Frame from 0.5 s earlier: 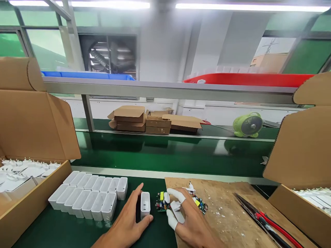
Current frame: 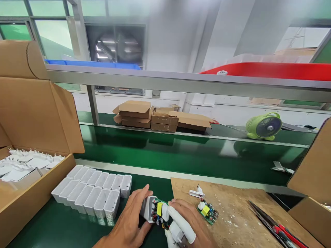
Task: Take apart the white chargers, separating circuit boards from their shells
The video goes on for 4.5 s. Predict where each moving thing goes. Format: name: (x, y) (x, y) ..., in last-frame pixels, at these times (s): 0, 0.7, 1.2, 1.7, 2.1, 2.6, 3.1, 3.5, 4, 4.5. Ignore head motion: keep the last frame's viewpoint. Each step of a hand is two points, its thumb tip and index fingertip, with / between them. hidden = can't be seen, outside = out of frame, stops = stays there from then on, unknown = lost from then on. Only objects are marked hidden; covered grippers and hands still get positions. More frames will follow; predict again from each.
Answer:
white charger shell: (148, 209) (149, 211) (149, 211) (157, 218) (156, 223) (155, 224) (157, 224) (155, 223) stops
circuit board with wired white plug cap: (161, 211) (162, 213) (163, 214) (161, 222) (151, 216) (156, 221) (162, 214) (161, 216) (155, 212) (158, 212)
left hand: (146, 216)/(148, 188) (146, 217)/(150, 191) (146, 217)/(150, 190) (153, 235)/(155, 196) (156, 226)/(152, 192) (155, 206)/(148, 210) (162, 201)/(151, 206) (154, 203)/(156, 206) (140, 202)/(146, 195) (155, 229)/(159, 207)
right hand: (172, 230)/(167, 206) (177, 230)/(165, 206) (177, 230)/(166, 204) (163, 244)/(162, 209) (165, 230)/(154, 217) (167, 231)/(155, 219) (174, 240)/(158, 219) (172, 233)/(155, 221) (165, 226)/(152, 213) (169, 227)/(157, 213)

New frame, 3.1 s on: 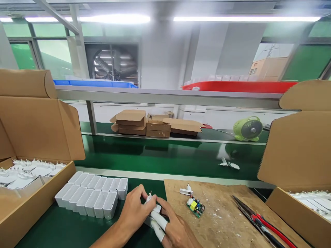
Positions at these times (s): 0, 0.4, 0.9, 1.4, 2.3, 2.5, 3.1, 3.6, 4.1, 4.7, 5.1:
white charger shell: (151, 218) (148, 217) (147, 215) (147, 214) (154, 212) (153, 210) (152, 213) (153, 216) (152, 213) (157, 194) (166, 195)
circuit board with wired white plug cap: (152, 203) (152, 203) (149, 204) (149, 204) hidden hidden (151, 208) (153, 210) (153, 209) (157, 189) (166, 189)
left hand: (154, 196)/(144, 201) (146, 197)/(148, 201) (134, 197)/(140, 191) (147, 220)/(150, 201) (150, 225)/(143, 190) (150, 223)/(142, 189) (145, 220)/(151, 203) (145, 220)/(154, 211) (146, 220)/(154, 208) (156, 201)/(158, 193) (164, 196)/(166, 184)
right hand: (166, 231)/(151, 213) (163, 223)/(148, 214) (156, 217)/(145, 206) (160, 218)/(149, 206) (159, 203)/(150, 206) (159, 203)/(149, 209) (156, 220)/(158, 208) (156, 221)/(154, 211) (154, 223)/(153, 220) (178, 204)/(170, 196) (164, 210)/(163, 200)

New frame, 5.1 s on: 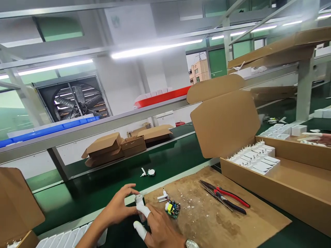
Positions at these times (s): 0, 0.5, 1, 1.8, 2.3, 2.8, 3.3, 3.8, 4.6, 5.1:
white charger shell: hidden hidden hidden (101, 223) (114, 231) (128, 240) (124, 238) stops
circuit board with wired white plug cap: (149, 172) (148, 174) (136, 178) (126, 229) (124, 237) (121, 219) (105, 225) (110, 226) (105, 224) (112, 227)
left hand: (139, 210)/(139, 197) (147, 184)/(147, 174) (139, 181)/(137, 173) (104, 231)/(102, 224) (106, 228)/(112, 217) outside/(116, 215) outside/(112, 214) stops

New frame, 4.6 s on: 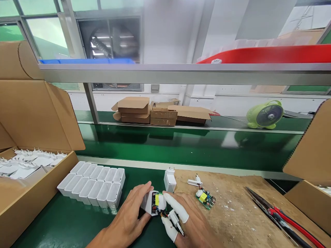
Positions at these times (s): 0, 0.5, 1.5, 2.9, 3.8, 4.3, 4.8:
white charger shell: (148, 203) (148, 203) (157, 210) (150, 215) (154, 212) (158, 209) (158, 212)
left hand: (146, 209)/(150, 185) (147, 209)/(150, 184) (155, 218)/(156, 190) (143, 192)/(151, 180) (152, 212)/(157, 201) (152, 210)/(150, 203) (159, 224)/(150, 190)
right hand: (175, 216)/(161, 192) (177, 222)/(162, 193) (170, 215)/(156, 207) (163, 217)/(150, 207) (165, 215)/(156, 204) (166, 218)/(157, 210) (165, 203)/(156, 202)

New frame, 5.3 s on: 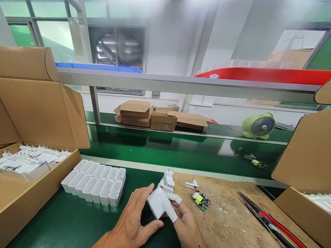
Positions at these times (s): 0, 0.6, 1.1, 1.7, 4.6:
white charger shell: (158, 203) (159, 214) (152, 197) (160, 182) (160, 182)
white charger shell: (115, 194) (115, 194) (115, 194) hidden (148, 209)
circuit board with wired white plug cap: hidden (157, 208) (151, 192) (161, 178) (161, 178)
circuit board with wired white plug cap: (257, 163) (257, 163) (257, 163) (257, 163) (218, 170)
left hand: (156, 218)/(153, 186) (150, 220)/(162, 204) (151, 203)/(155, 191) (147, 184)/(151, 170) (149, 223)/(151, 189)
right hand: (163, 203)/(159, 197) (158, 219)/(161, 201) (172, 205)/(168, 195) (179, 202)/(175, 182) (228, 169)/(219, 161)

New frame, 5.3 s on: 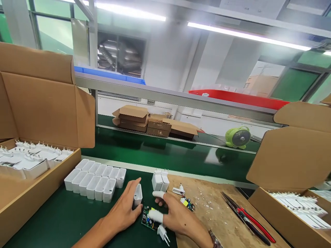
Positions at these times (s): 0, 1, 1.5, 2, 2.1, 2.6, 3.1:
white charger shell: (138, 195) (143, 198) (142, 200) (143, 201) (143, 201) (143, 202) (151, 203)
circuit board with wired white plug cap: (151, 219) (156, 196) (154, 201) (154, 202) (155, 201) (155, 201) (154, 206)
left hand: (138, 204)/(142, 179) (139, 204)/(143, 180) (135, 203)/(145, 182) (135, 205)/(147, 184) (134, 205)/(147, 184) (135, 206)/(146, 185) (144, 214)/(150, 187)
right hand: (151, 217)/(152, 196) (167, 209)/(163, 189) (164, 215)/(158, 191) (165, 216)/(159, 191) (165, 215)/(159, 190) (164, 214)/(159, 190) (157, 215)/(160, 191)

